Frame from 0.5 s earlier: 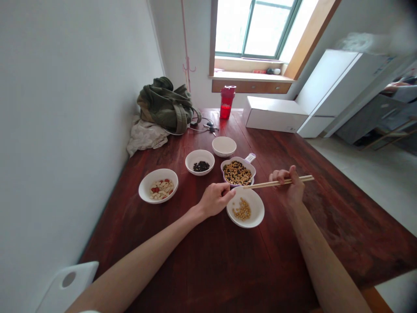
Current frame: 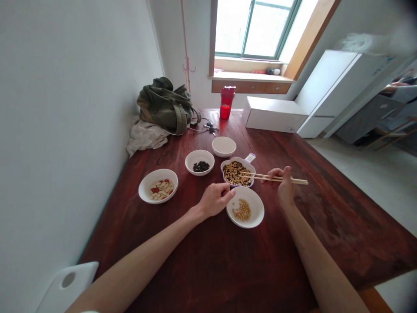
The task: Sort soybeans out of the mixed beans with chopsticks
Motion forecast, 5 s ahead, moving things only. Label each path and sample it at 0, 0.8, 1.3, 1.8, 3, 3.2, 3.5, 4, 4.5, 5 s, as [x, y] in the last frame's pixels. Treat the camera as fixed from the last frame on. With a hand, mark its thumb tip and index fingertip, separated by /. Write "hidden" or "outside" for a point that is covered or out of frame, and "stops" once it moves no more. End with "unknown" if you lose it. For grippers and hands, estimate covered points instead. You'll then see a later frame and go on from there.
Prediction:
pair of wooden chopsticks: [274, 178] [274, 179] [280, 179] [274, 181] [276, 179] [276, 180] [282, 179] [282, 182] [275, 180] [274, 180]
right hand: [290, 167]/[272, 178] [290, 167]/[275, 181] [300, 167]/[279, 182] [288, 168]/[271, 183] [287, 166]/[272, 181] [288, 167]/[272, 181] [298, 166]/[280, 181] [300, 165]/[285, 184] [287, 167]/[271, 182] [285, 168]/[270, 181]

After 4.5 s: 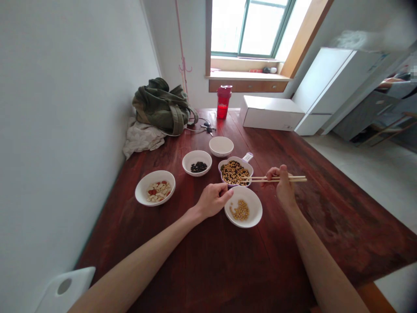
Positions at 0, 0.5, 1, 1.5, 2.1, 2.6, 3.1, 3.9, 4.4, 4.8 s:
right hand: [284, 165]/[269, 181] [282, 166]/[267, 180] [282, 166]/[269, 181] [281, 166]/[269, 181] [280, 166]/[268, 181] [291, 164]/[279, 182] [279, 166]/[269, 181] [274, 167]/[265, 180] stops

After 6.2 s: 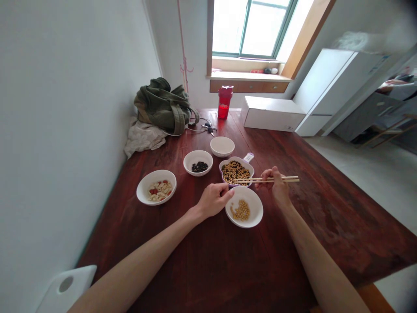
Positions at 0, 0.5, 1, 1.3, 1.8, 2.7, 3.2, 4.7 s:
right hand: [274, 167]/[264, 180] [279, 165]/[270, 179] [281, 165]/[273, 179] [273, 167]/[265, 179] [273, 167]/[264, 180] [272, 169]/[263, 183] [278, 166]/[267, 181] [275, 168]/[263, 181]

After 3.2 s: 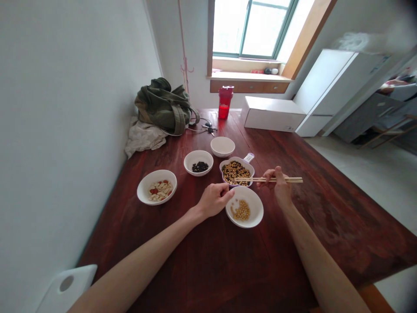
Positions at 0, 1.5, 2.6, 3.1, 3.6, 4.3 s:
right hand: [278, 167]/[268, 181] [275, 168]/[264, 181] [273, 169]/[262, 181] [289, 166]/[278, 182] [292, 164]/[278, 179] [274, 169]/[263, 180]

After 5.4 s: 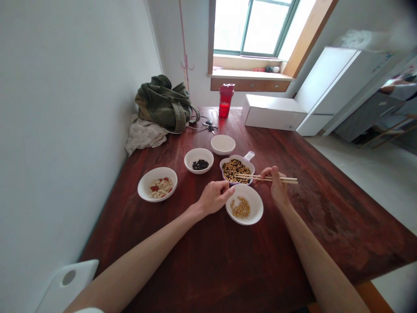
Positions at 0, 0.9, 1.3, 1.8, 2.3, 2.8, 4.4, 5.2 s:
pair of wooden chopsticks: [267, 178] [266, 178] [267, 178] [276, 177] [280, 175] [272, 177] [273, 177] [277, 175]
right hand: [274, 167]/[262, 178] [275, 167]/[263, 179] [275, 167]/[264, 178] [291, 163]/[281, 179] [294, 162]/[281, 178] [283, 164]/[271, 178] [290, 163]/[281, 179] [288, 164]/[274, 177]

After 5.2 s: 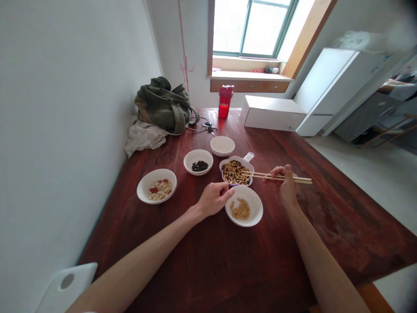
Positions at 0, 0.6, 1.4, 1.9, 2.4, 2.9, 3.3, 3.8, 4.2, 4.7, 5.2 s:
right hand: [287, 165]/[273, 178] [282, 166]/[269, 178] [279, 166]/[267, 178] [282, 166]/[269, 178] [285, 166]/[279, 184] [282, 164]/[273, 179] [279, 165]/[270, 179] stops

